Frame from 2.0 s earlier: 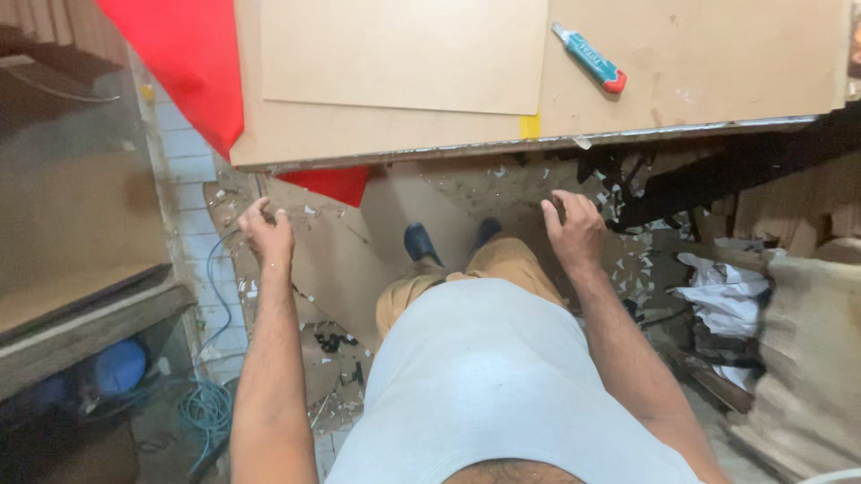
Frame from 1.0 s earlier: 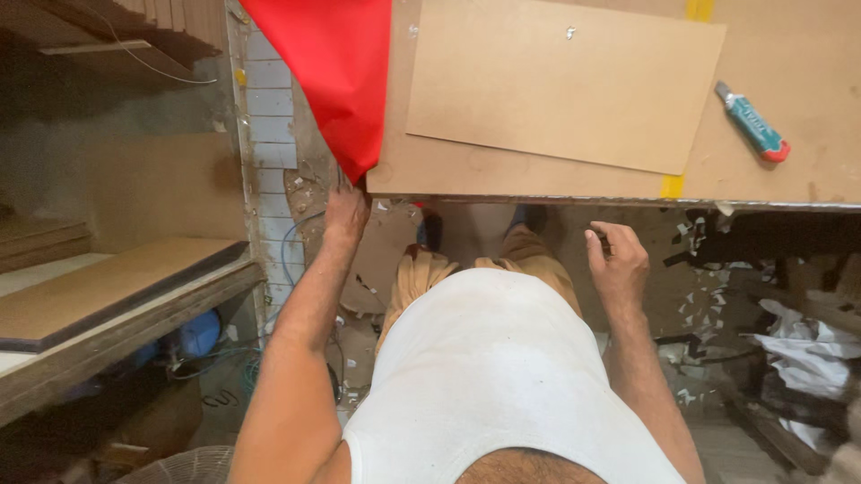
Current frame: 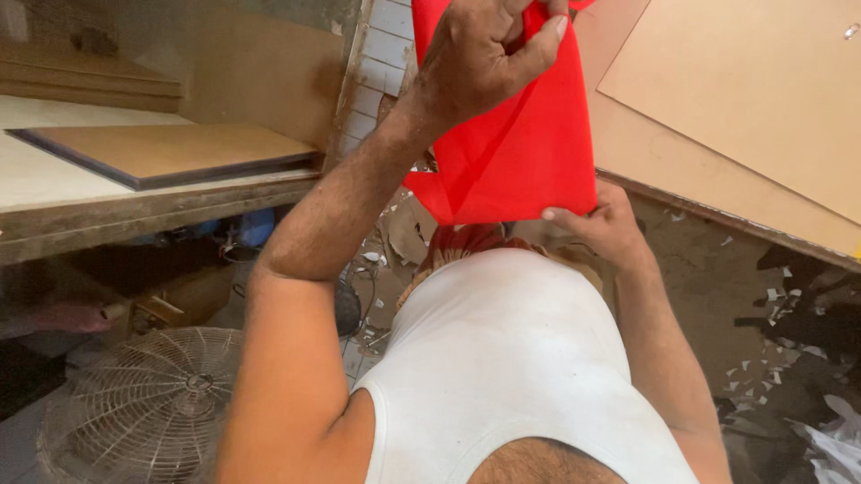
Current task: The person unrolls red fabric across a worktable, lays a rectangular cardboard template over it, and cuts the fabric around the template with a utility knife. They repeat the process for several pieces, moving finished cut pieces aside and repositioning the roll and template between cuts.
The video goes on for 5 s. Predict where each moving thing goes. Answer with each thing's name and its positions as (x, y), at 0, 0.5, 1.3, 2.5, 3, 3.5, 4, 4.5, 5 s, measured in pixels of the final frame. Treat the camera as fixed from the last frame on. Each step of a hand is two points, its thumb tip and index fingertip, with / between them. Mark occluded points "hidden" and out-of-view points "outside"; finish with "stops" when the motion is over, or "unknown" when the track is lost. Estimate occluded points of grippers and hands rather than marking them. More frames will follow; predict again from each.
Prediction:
red fabric sheet: (511, 141) (805, 166) (801, 39) outside outside (842, 35) (848, 28) stops
rectangular cardboard template: (760, 87) (760, 87) (760, 87) (760, 87) (760, 87) (760, 87) (725, 144) (609, 127) (658, 212)
left hand: (563, 25)/(542, 33) outside outside/(813, 55) outside outside outside (675, 97)/(623, 25) (518, 122)/(501, 119) (550, 188)/(540, 173)
right hand: (547, 218)/(548, 197) outside outside outside outside outside outside outside outside

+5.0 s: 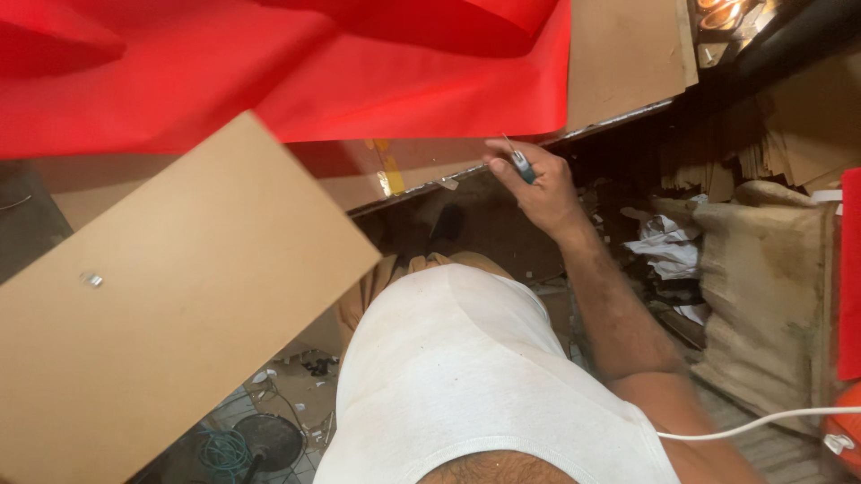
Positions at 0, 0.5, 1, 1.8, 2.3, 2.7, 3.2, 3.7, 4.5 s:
red fabric sheet: (289, 67) (289, 67) (289, 67) (164, 78) (139, 85) (152, 89) (228, 64) stops
rectangular cardboard template: (155, 316) (329, 121) (386, 62) (409, 60) (421, 70) (424, 72) (394, 63) (408, 78) (413, 78)
teal and red utility knife: (521, 164) (517, 111) (546, 80) (567, 68) (559, 76) (561, 76) (573, 129) (571, 143) (580, 143)
left hand: (10, 392)/(21, 373) (147, 129)/(161, 132) (281, 135)/(243, 95) (291, 167)/(242, 136) (63, 142)/(80, 119) (173, 200)/(125, 206) (308, 175)/(266, 139) (309, 190)/(286, 171) (309, 194)/(291, 176)
right hand: (493, 165)/(493, 146) (492, 111)/(488, 103) (526, 61)/(552, 25) (543, 60)/(557, 29) (537, 73)/(546, 30) (537, 72)/(548, 31) (553, 113)/(564, 87) (561, 131)/(567, 113) (568, 130)/(575, 116)

